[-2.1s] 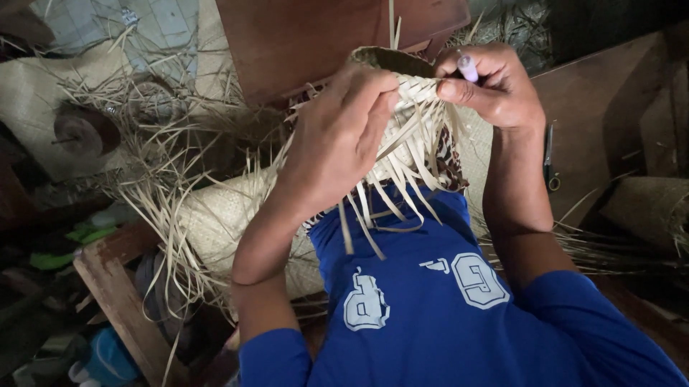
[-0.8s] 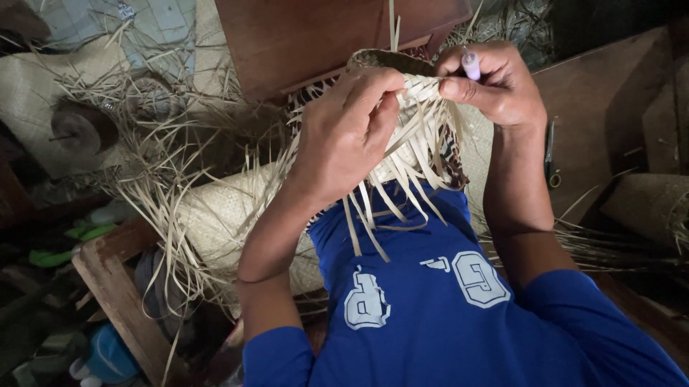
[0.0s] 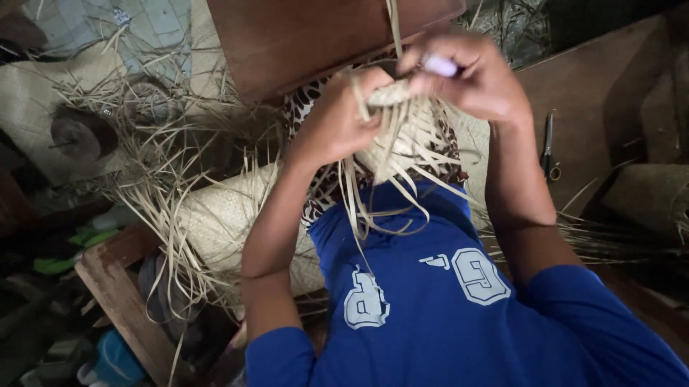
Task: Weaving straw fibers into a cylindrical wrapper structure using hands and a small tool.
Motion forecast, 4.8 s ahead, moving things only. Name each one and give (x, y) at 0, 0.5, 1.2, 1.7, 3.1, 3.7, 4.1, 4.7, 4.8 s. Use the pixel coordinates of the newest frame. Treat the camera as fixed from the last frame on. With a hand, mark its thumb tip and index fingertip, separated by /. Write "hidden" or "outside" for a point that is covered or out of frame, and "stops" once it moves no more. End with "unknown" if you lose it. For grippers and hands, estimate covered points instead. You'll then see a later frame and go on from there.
woven straw cylinder: (396, 124) (395, 111) (388, 99) (387, 100) (384, 98) (394, 110) (398, 108) (408, 110) (409, 110)
small lilac-handled tool: (438, 66) (388, 171) (411, 109) (410, 110) (417, 104) (420, 100) (427, 96) (422, 96) (422, 95)
left hand: (383, 114)/(392, 98) (394, 79)/(367, 107) (382, 69)/(382, 61) (389, 60)/(360, 105) (391, 71)/(401, 78) (354, 72)/(358, 47) (370, 87)/(374, 62) (397, 91)/(423, 64) (398, 85)/(418, 56)
right hand: (407, 88)/(405, 73) (403, 179)/(378, 170) (417, 110)/(414, 98) (420, 105)/(408, 98) (394, 126)/(416, 33) (407, 116)/(413, 68) (415, 111)/(421, 64) (412, 109)/(421, 62) (418, 106)/(421, 64)

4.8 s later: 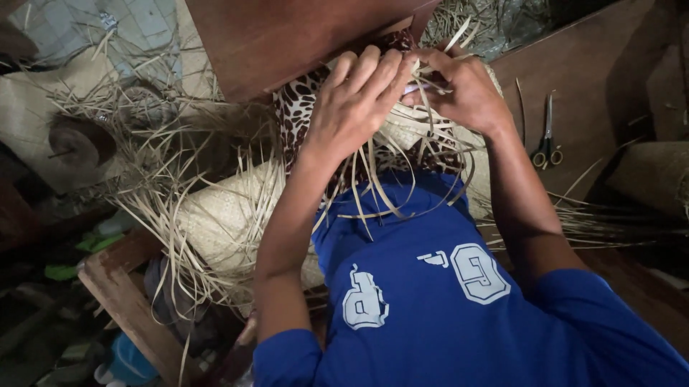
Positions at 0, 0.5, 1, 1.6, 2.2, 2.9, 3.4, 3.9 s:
small lilac-handled tool: (413, 88) (415, 88) (413, 86) (415, 76) (413, 73) (413, 73) (412, 77) (422, 73)
left hand: (388, 79)/(406, 49) (383, 89)/(383, 75) (378, 92)/(375, 83) (372, 73)/(371, 64) (370, 73)/(371, 63) (365, 76)/(370, 66) (371, 74)/(375, 71) (381, 85)/(380, 78)
right hand: (411, 100)/(411, 56) (404, 103)/(410, 57) (403, 102)/(410, 56) (408, 84)/(416, 69) (407, 83)/(403, 68) (410, 81)/(403, 66) (414, 85)/(401, 67) (420, 84)/(413, 69)

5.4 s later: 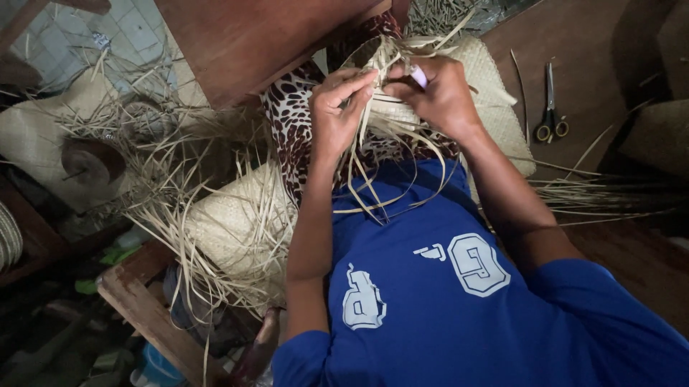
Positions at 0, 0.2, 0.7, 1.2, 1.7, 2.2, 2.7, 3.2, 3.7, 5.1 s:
small lilac-handled tool: (418, 75) (415, 77) (412, 77) (403, 80) (396, 81) (413, 79) (412, 80) (415, 83) (414, 85) (429, 92)
left hand: (374, 93)/(373, 74) (373, 93)/(374, 72) (365, 89)/(363, 71) (359, 88)/(357, 72) (364, 94)/(362, 73) (360, 97)/(350, 62) (364, 88)/(349, 61) (346, 93)/(350, 70) (356, 90)/(350, 70) (358, 88)/(350, 64)
right hand: (386, 87)/(391, 84) (388, 89)/(393, 83) (384, 96)/(391, 83) (386, 95)/(386, 85) (392, 94)/(399, 99) (407, 94)/(415, 90) (406, 97)/(413, 98) (405, 101)/(408, 97) (403, 103)/(408, 100) (431, 102)/(431, 91)

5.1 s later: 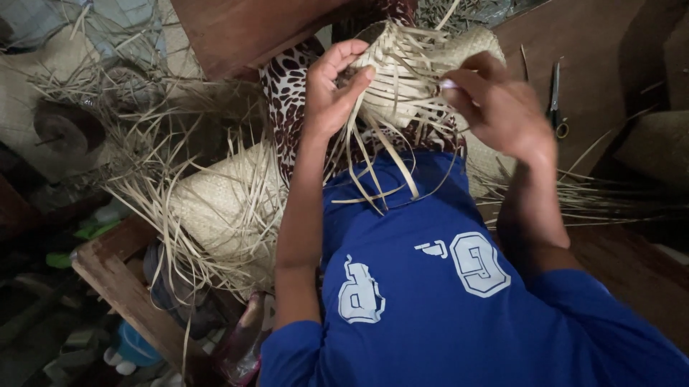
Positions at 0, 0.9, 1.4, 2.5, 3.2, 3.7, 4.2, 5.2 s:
small lilac-handled tool: (447, 84) hidden hidden hidden hidden hidden hidden (409, 66)
left hand: (374, 73)/(367, 46) (378, 74)/(373, 47) (384, 79)/(382, 50) (383, 68)/(390, 69) (351, 57)/(355, 38) (375, 74)/(383, 62) (372, 67)/(370, 51) (362, 68)/(358, 60)
right hand: (448, 94)/(448, 83) (426, 81)/(420, 67) (420, 80)/(420, 70) (425, 81)/(397, 30) (412, 73)/(398, 27) (410, 78)/(393, 29) (403, 77)/(392, 27) (411, 77)/(386, 33)

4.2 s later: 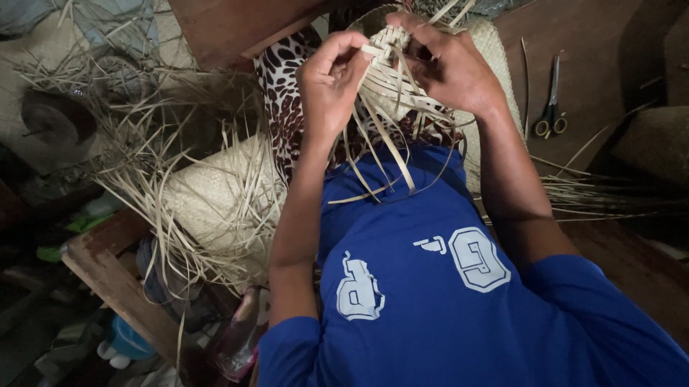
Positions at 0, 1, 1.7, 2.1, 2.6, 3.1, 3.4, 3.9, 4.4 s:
small lilac-handled tool: hidden (409, 55) (407, 51) (411, 46) (425, 45) (425, 51) (428, 54) (420, 62) (413, 68)
left hand: (371, 56)/(369, 39) (361, 58)/(357, 48) (367, 62)/(361, 54) (367, 59)/(361, 48) (364, 65)/(363, 55) (367, 60)/(361, 47) (368, 67)/(368, 54) (373, 80)/(374, 66) (382, 85)/(384, 67)
right hand: (403, 67)/(392, 15) (411, 68)/(386, 21) (414, 64)/(383, 22) (415, 59)/(387, 15) (413, 64)/(404, 1) (403, 73)/(419, 16) (406, 58)/(411, 56) (403, 70)/(407, 65) (404, 85)/(403, 83)

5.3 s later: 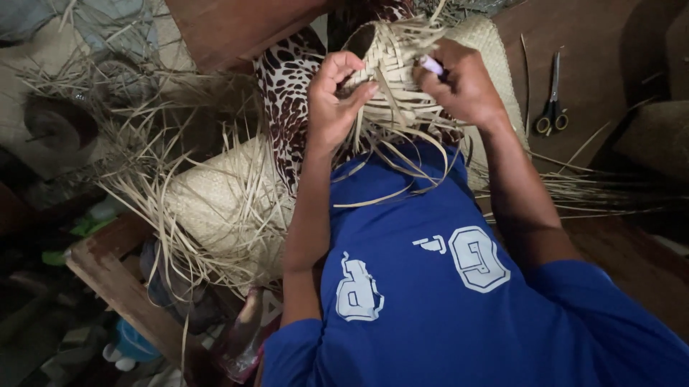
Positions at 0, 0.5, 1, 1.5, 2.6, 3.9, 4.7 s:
woven straw cylinder: (391, 74) (390, 76) (392, 78) (399, 73) (396, 62) (378, 68) (382, 66)
small lilac-handled tool: (432, 66) (435, 70) (438, 71) (458, 55) (435, 67) (409, 60) (404, 53)
left hand: (379, 86)/(363, 65) (370, 84)/(358, 63) (375, 84)/(364, 61) (384, 74)/(385, 64) (381, 53)/(383, 49) (338, 33)/(338, 20) (357, 38)/(362, 22)
right hand: (424, 75)/(421, 71) (419, 77)/(427, 83) (425, 83)/(422, 82) (435, 77)/(434, 59) (427, 75)/(424, 58) (401, 69)/(391, 24) (407, 66)/(386, 13)

